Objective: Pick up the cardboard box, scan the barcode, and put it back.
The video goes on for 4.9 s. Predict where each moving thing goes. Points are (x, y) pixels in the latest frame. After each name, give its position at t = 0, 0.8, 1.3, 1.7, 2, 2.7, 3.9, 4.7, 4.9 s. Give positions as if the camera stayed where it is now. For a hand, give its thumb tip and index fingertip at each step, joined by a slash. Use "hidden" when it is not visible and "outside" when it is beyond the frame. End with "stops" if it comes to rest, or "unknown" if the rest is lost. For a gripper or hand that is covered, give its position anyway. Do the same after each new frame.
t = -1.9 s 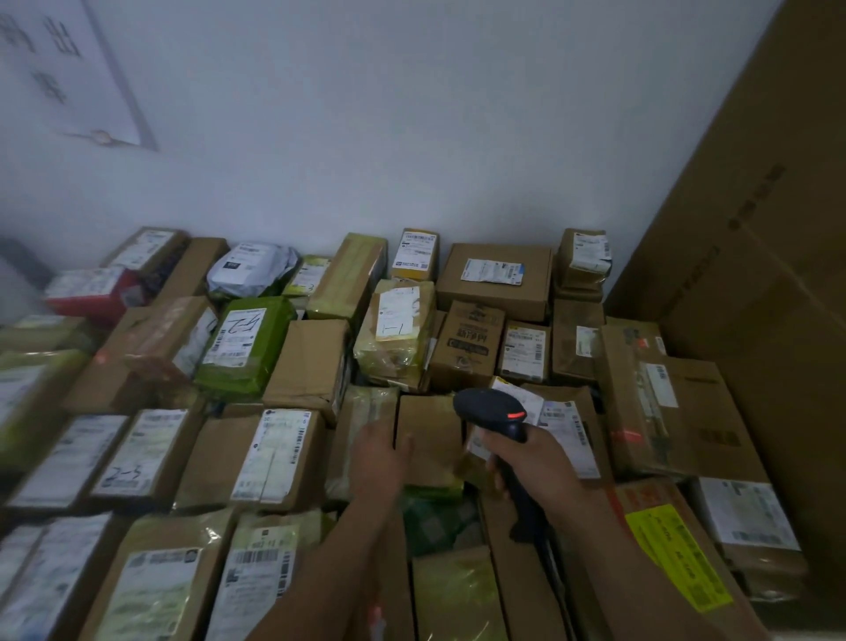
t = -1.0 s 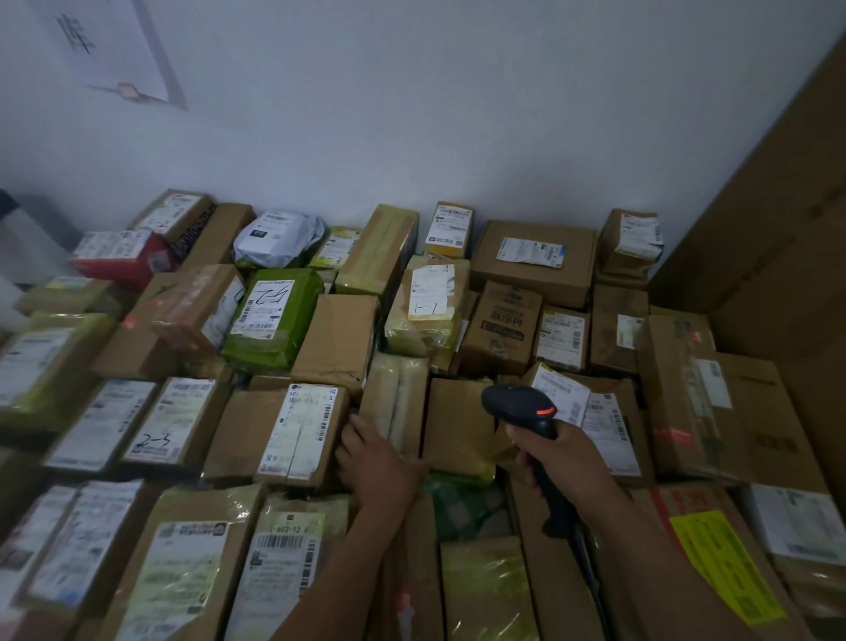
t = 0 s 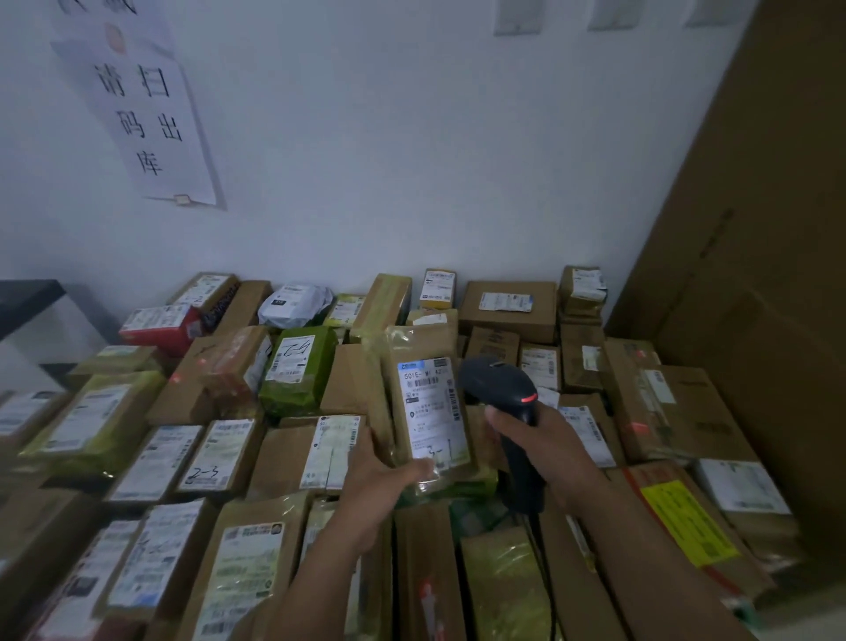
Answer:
black barcode scanner: (506, 399) (511, 427) (549, 404) (549, 414) (559, 413) (580, 421) (550, 414) (525, 423) (502, 432)
narrow taped cardboard box marked 3-1: (426, 403) (370, 407) (413, 419) (416, 415) (418, 419) (403, 478) stops
small plain cardboard box with side label: (540, 400) (540, 400) (540, 400) (540, 400) (540, 400) (540, 400) (417, 425) (410, 419) (404, 424)
left hand: (436, 466)/(390, 431) (395, 466)/(344, 434) (428, 455)/(362, 415) (442, 461)/(394, 425) (442, 456)/(399, 431) (540, 455)/(493, 409) (440, 465)/(414, 421) (437, 445)/(378, 415) (390, 479)/(336, 450)
right hand: (483, 411)/(483, 407) (494, 434)/(504, 464) (530, 411)/(532, 426) (533, 424)/(543, 455) (541, 422)/(551, 450) (561, 429)/(567, 447) (533, 421)/(537, 437) (507, 432)/(516, 458) (484, 441)/(491, 465)

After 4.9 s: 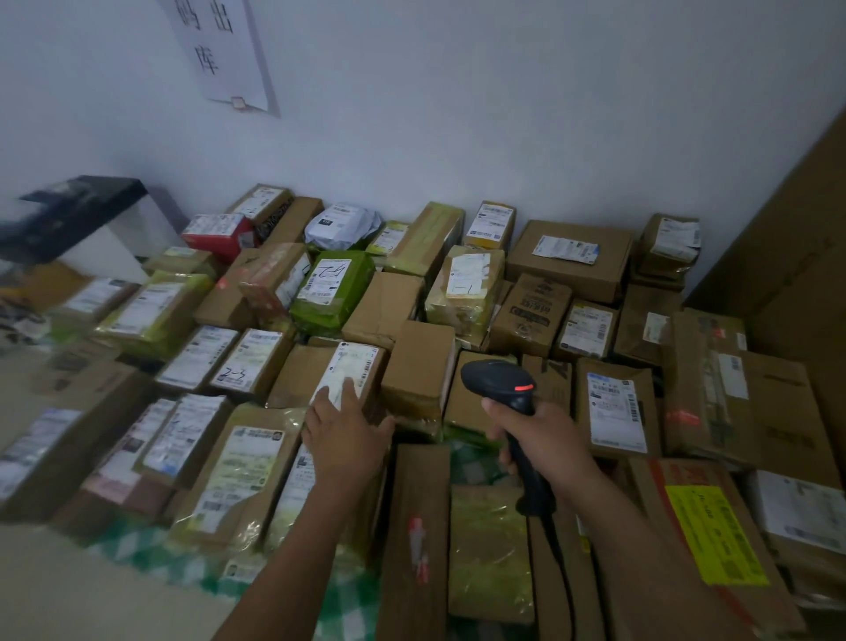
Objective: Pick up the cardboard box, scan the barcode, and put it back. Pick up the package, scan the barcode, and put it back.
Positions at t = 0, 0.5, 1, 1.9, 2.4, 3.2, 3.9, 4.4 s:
black barcode scanner: (506, 394) (416, 461) (404, 491) (295, 572) (285, 591) (479, 557) (482, 534) (458, 524)
yellow-taped package with barcode label marked 1: (304, 492) (319, 480) (285, 472) (188, 505) (189, 507) (373, 511) (465, 551) (465, 551)
small taped box with black-and-white label: hidden hidden (268, 598) (268, 598) (268, 598) (268, 598) (336, 515) (350, 498)
left hand: (389, 415)/(343, 377) (378, 500)/(313, 439) (322, 483)/(273, 408) (178, 510)/(179, 431) (172, 519)/(177, 435) (355, 518)/(360, 491) (376, 523)/(368, 496) (380, 555)/(332, 526)
right hand: (483, 400)/(487, 426) (389, 464)/(395, 496) (369, 493)/(378, 500) (272, 602)/(287, 597) (268, 632)/(270, 597) (446, 573)/(463, 608) (454, 541)/(463, 573) (431, 534)/(441, 573)

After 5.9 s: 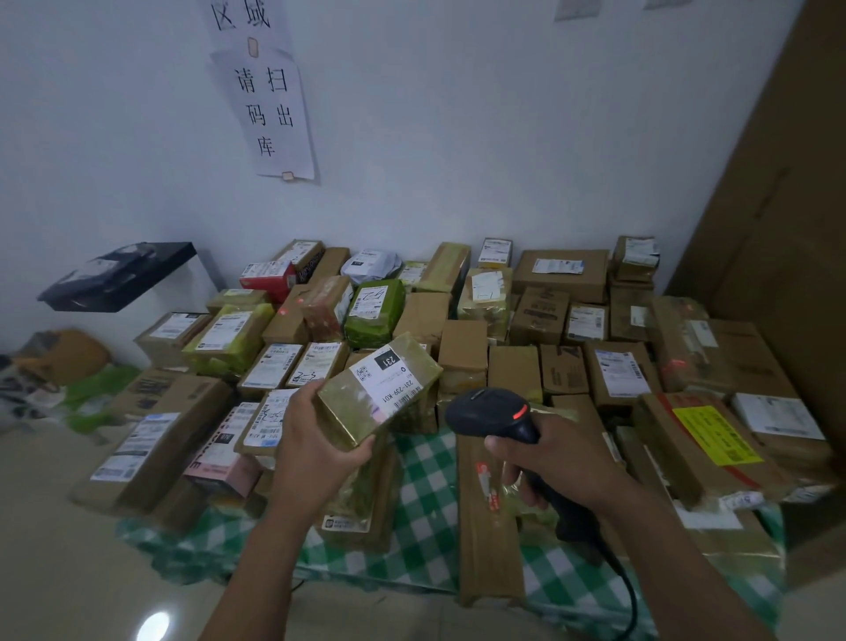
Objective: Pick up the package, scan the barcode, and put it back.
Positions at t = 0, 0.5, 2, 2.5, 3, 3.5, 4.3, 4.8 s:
black barcode scanner: (501, 424) (498, 428) (616, 436) (589, 425) (474, 422) (415, 426) (371, 404) (344, 412)
yellow-taped package with barcode label marked 1: (535, 469) (535, 469) (546, 454) (490, 419) (419, 436) (330, 432) stops
small taped box with black-and-white label: (379, 389) (379, 394) (418, 511) stops
large yellow-taped brown package: (354, 482) (354, 482) (354, 482) (354, 482) (354, 482) (337, 437) (333, 396) (264, 366)
left hand: (373, 442)/(323, 380) (370, 452)/(323, 386) (562, 475)/(507, 426) (526, 461)/(451, 415) (457, 477)/(401, 433) (354, 462)/(287, 440) (315, 466)/(305, 421) (277, 425)/(222, 395)
right hand: (487, 442)/(498, 455) (485, 445)/(494, 457) (592, 436)/(599, 477) (566, 431)/(573, 461) (454, 432)/(469, 465) (392, 433)/(401, 456) (342, 410)/(358, 418) (325, 420)/(340, 447)

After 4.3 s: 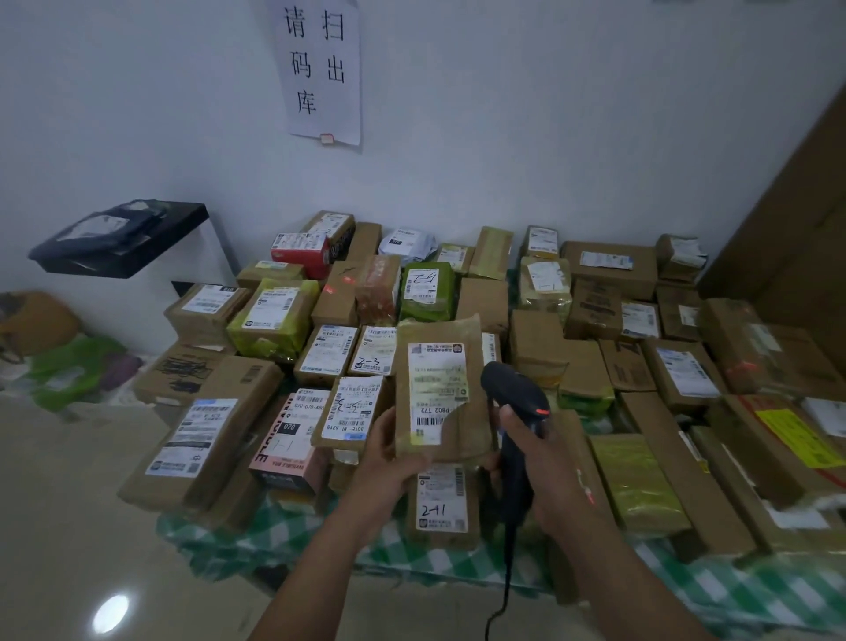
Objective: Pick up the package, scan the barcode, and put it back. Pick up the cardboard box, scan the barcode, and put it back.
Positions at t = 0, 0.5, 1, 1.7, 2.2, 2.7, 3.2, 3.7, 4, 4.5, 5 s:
black barcode scanner: (517, 403) (497, 412) (499, 413) (602, 380) (614, 392) (601, 414) (540, 438) (472, 401) (431, 412) (399, 473) (399, 477)
large yellow-taped brown package: (442, 390) (367, 354) (371, 357) (503, 355) (564, 400) stops
flat cardboard box marked 2-11: (443, 500) (443, 500) (443, 500) (443, 500) (443, 500) (447, 479) (433, 453) (381, 414) (329, 417) (270, 453) (282, 468)
left hand: (432, 466)/(405, 415) (381, 419)/(310, 383) (384, 422)/(312, 387) (498, 410)/(467, 387) (538, 425)/(532, 434) (488, 506)/(415, 464) (477, 487)/(381, 464) (388, 444)/(355, 420) (318, 442)/(277, 401) (260, 465)/(235, 409) (269, 480)/(246, 423)
right hand: (494, 410)/(490, 417) (480, 421)/(490, 450) (484, 421)/(496, 452) (583, 389)/(575, 410) (591, 412)/(609, 423) (577, 438)/(600, 427) (528, 470)/(543, 457) (451, 417)/(448, 425) (413, 434)/(416, 441) (392, 510)/(389, 478) (396, 515)/(390, 482)

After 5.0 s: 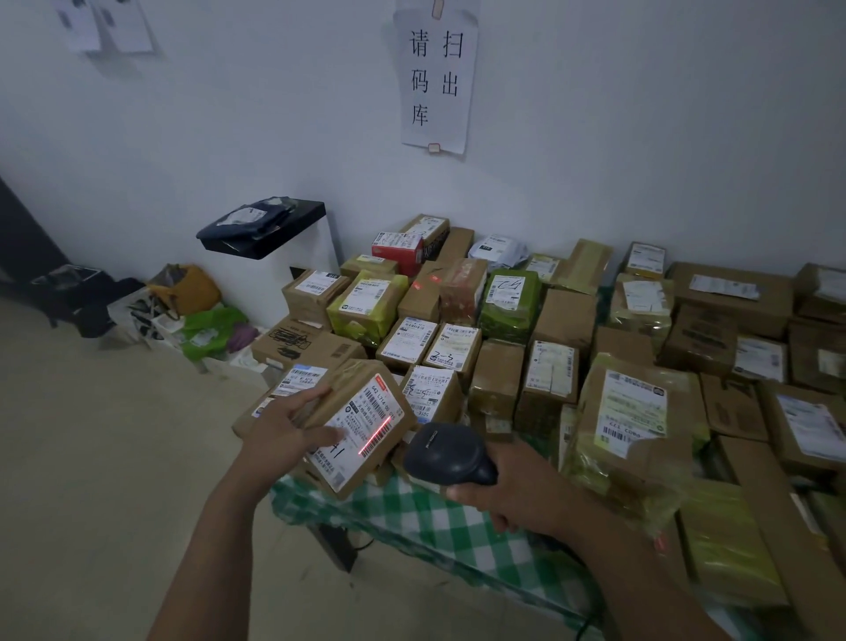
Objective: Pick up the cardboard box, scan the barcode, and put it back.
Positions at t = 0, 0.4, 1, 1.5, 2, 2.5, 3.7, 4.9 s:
black barcode scanner: (453, 459) (535, 424) (728, 426) (708, 429) (567, 430) (602, 401) (622, 344) (604, 338)
large yellow-taped brown package: (634, 427) (634, 427) (634, 427) (631, 423) (515, 452) (517, 471) (516, 430) (516, 430)
flat cardboard box marked 2-11: (354, 428) (428, 421) (511, 492) (532, 494) hidden hidden hidden hidden
cardboard box with pen line across its label: (551, 371) (551, 371) (551, 371) (551, 371) (551, 371) (551, 371) (553, 355) (525, 303)
left hand: (343, 436)/(332, 385) (414, 421)/(389, 385) (491, 497)/(481, 488) (610, 423)/(611, 412) (495, 450)/(478, 444) (504, 437)/(496, 412) (576, 381)/(527, 367) (500, 304)/(495, 282)
right hand: (445, 491)/(445, 462) (518, 447)/(527, 459) (695, 431)/(694, 467) (680, 426)/(679, 451) (544, 438)/(552, 452) (577, 404)/(584, 431) (603, 341)/(602, 356) (591, 347)/(598, 351)

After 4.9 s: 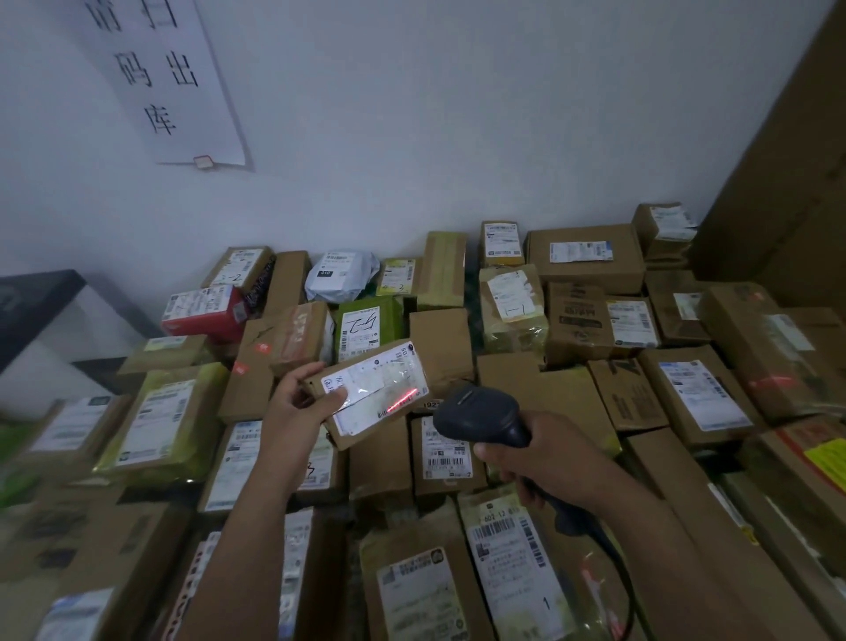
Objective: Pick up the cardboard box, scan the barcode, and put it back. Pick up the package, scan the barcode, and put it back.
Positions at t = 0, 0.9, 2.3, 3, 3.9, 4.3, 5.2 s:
black barcode scanner: (486, 423) (610, 393) (554, 368) (528, 379) (485, 430) (506, 412) (564, 367)
cardboard box with pen line across its label: (374, 391) (465, 389) (527, 364) stops
small cardboard box with barcode label: (447, 453) (447, 453) (451, 473) (439, 435) (386, 392) (397, 399) (457, 437)
left hand: (344, 393)/(328, 365) (428, 380)/(410, 380) (454, 455)/(452, 432) (433, 414)/(432, 380) (378, 364)/(366, 336) (393, 370)/(382, 344) (455, 400)/(457, 392)
right hand: (475, 446)/(484, 444) (584, 401)/(593, 446) (534, 379)/(548, 401) (513, 398)/(529, 411) (473, 456)/(478, 439) (494, 436)/(505, 438) (544, 382)/(552, 403)

